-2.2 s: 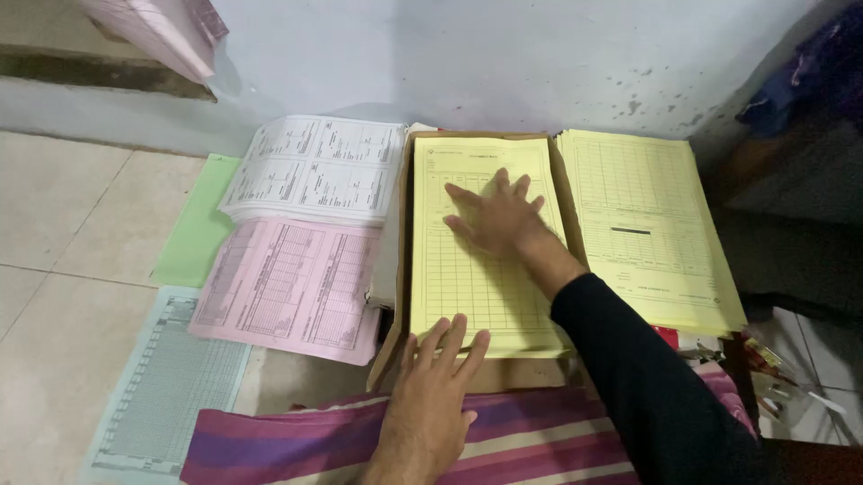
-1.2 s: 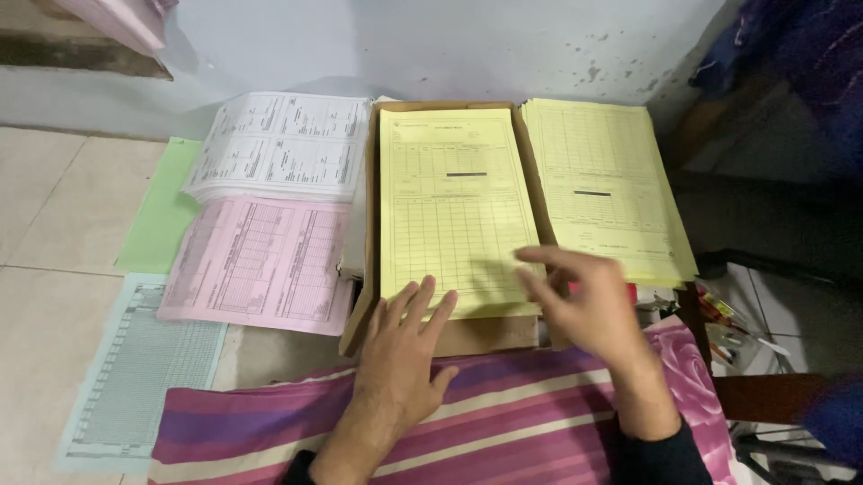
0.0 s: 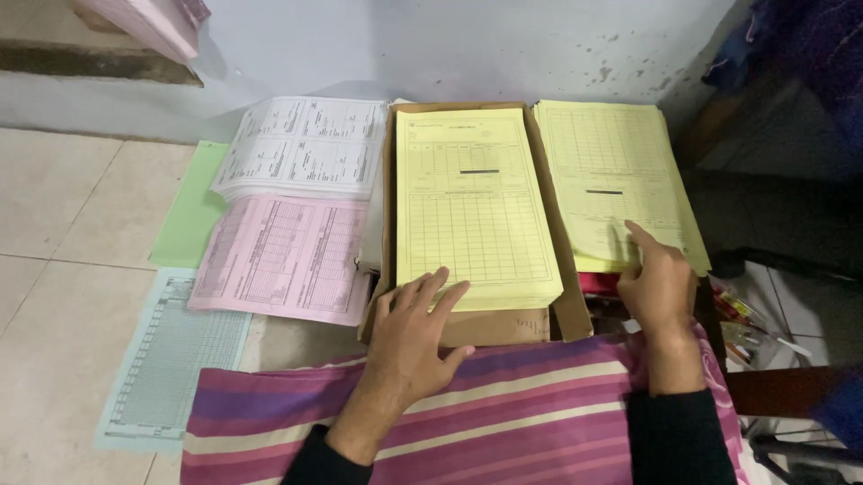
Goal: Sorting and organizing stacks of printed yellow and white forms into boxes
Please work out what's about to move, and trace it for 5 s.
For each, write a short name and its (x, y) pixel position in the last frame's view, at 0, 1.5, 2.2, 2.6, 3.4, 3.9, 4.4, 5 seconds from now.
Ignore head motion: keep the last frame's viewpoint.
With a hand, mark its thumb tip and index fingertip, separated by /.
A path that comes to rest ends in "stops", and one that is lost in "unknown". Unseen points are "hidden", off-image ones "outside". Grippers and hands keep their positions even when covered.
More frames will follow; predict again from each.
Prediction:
yellow grid form with black bar: (615, 189) (594, 281) (485, 243) (478, 242) (470, 203) stops
left hand: (474, 351)/(466, 282) (497, 372)/(462, 278) (422, 246)/(421, 233) (483, 367)/(468, 291) (429, 308)/(412, 278) stops
right hand: (637, 264)/(630, 221) (583, 276)/(574, 289) (527, 322)/(537, 250) (522, 368)/(524, 263) (525, 309)/(535, 256) (526, 299)/(535, 253) (584, 252)/(624, 226) (634, 275)/(624, 244)

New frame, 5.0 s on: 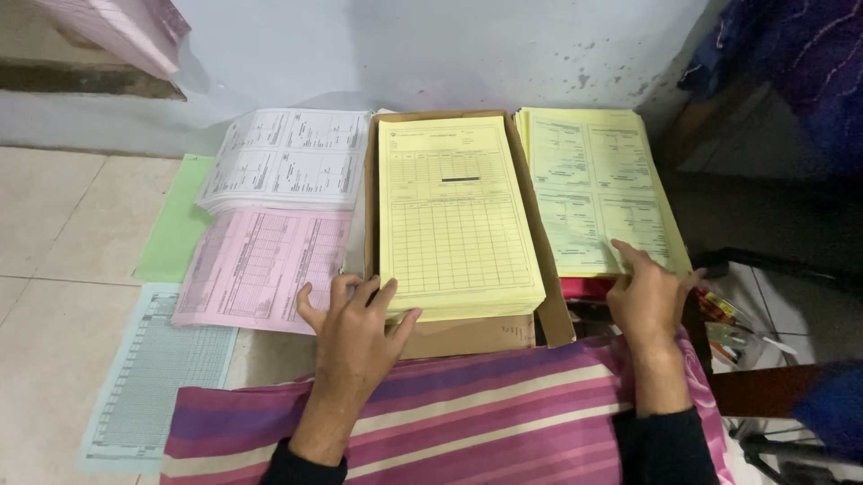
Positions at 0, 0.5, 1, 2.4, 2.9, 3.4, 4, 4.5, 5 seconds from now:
yellow four-panel form: (597, 189) (572, 258) (498, 240) (448, 211) (451, 204) stops
left hand: (414, 311)/(394, 285) (421, 309)/(395, 289) (431, 301)/(404, 274) (435, 323)/(400, 280) (421, 315)/(399, 280) (412, 311)/(395, 279) (413, 313)/(390, 279) stops
right hand: (620, 276)/(610, 246) (575, 289)/(568, 273) (533, 218)/(504, 234) (506, 325)/(515, 268) (501, 316)/(514, 257) (502, 312)/(512, 251) (567, 260)/(572, 216) (564, 251)/(609, 212) (600, 246)/(604, 240)

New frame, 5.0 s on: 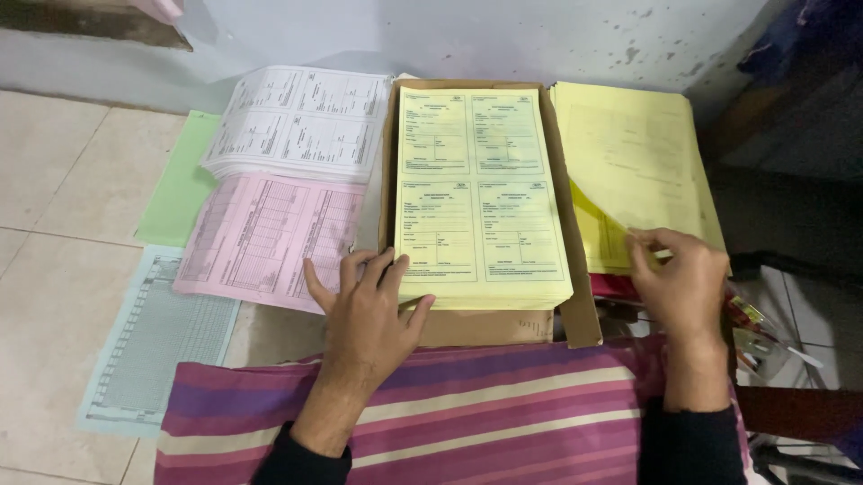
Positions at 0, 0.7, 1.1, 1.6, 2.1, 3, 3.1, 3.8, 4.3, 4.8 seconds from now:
yellow two-section lined form: (636, 175) (567, 251) (496, 263) (486, 260) (473, 195) (475, 187) stops
left hand: (432, 301)/(404, 261) (442, 296)/(427, 270) (400, 264)/(385, 236) (506, 416)/(527, 327) (454, 317)/(424, 264) (427, 297)/(417, 257) stops
right hand: (631, 239)/(635, 233) (580, 274)/(577, 313) (533, 305)/(537, 241) (539, 285)/(552, 227) (518, 338)/(534, 236) (533, 301)/(539, 245) (532, 301)/(537, 245) (602, 246)/(617, 218) (591, 250)/(630, 218) (586, 250)/(623, 218)

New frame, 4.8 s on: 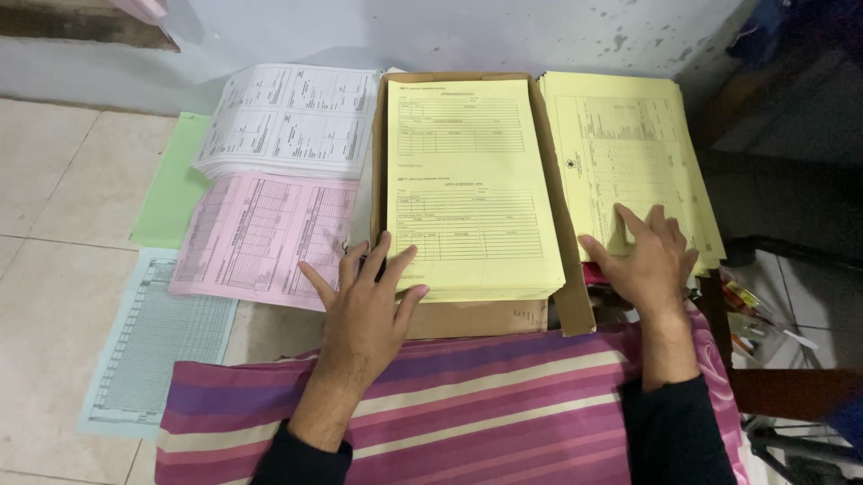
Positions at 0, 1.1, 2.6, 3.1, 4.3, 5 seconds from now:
yellow form with round logo: (626, 164) (629, 144) (482, 192) (468, 184) stops
left hand: (422, 286)/(413, 250) (427, 289)/(413, 252) (439, 304)/(419, 258) (426, 292)/(416, 250) (419, 287)/(418, 246) (427, 291)/(414, 245)
right hand: (580, 239)/(616, 206) (662, 216)/(657, 199) (517, 309)/(514, 240) (506, 294)/(516, 239) (505, 289)/(508, 252) (526, 264)/(540, 217)

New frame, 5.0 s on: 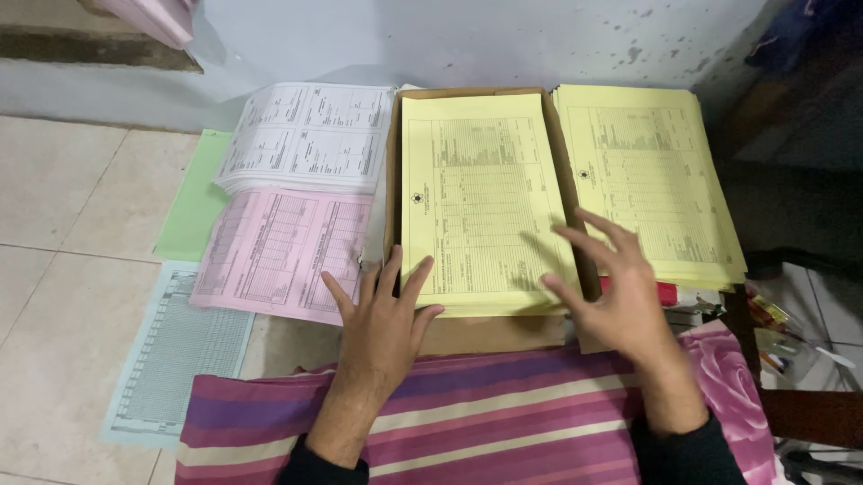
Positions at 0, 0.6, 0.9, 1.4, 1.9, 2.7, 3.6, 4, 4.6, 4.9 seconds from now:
yellow form with round logo: (643, 176) (645, 176) (648, 173) (642, 171) (619, 143) (484, 210) (484, 194) (482, 188) (482, 192) (484, 197)
left hand: (441, 306)/(428, 260) (441, 306)/(429, 257) (440, 307)/(429, 259) (439, 306)/(428, 257) (439, 305)/(426, 256) (460, 324)/(423, 259) (441, 302)/(432, 259) (450, 297)/(427, 247) (460, 118)/(444, 87) (448, 121)/(433, 98)
right hand: (541, 279)/(555, 232) (597, 255)/(629, 215) (592, 255)/(631, 217) (619, 248)/(634, 229) (654, 238)/(630, 229) (512, 313)/(514, 255) (527, 306)/(542, 245) (542, 274)/(555, 215) (499, 114)/(507, 91) (498, 111)/(507, 92)

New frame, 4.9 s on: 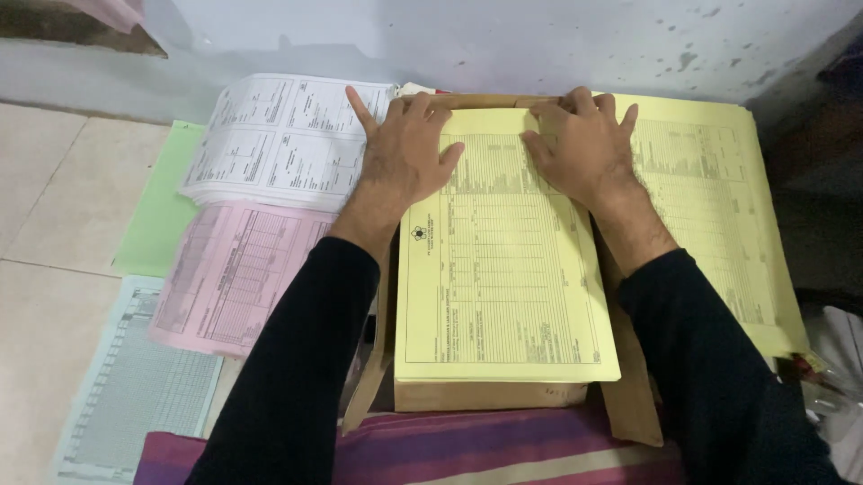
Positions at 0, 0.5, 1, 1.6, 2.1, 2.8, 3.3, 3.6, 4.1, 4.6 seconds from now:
left hand: (463, 144)/(446, 113) (475, 150)/(443, 118) (548, 301)/(513, 226) (558, 327)/(520, 250) (349, 101)/(314, 99) (365, 145)/(364, 134) (355, 148)/(353, 134) (398, 185)/(390, 173) (309, 278)/(324, 248) (357, 382)/(368, 317)
right hand: (524, 135)/(534, 111) (524, 134)/(536, 115) (524, 137)/(532, 117) (557, 154)/(568, 103) (656, 118)/(639, 117) (655, 145)/(621, 139) (681, 147)/(627, 137) (598, 188)/(574, 165) (723, 299)/(674, 256) (678, 375)/(629, 316)

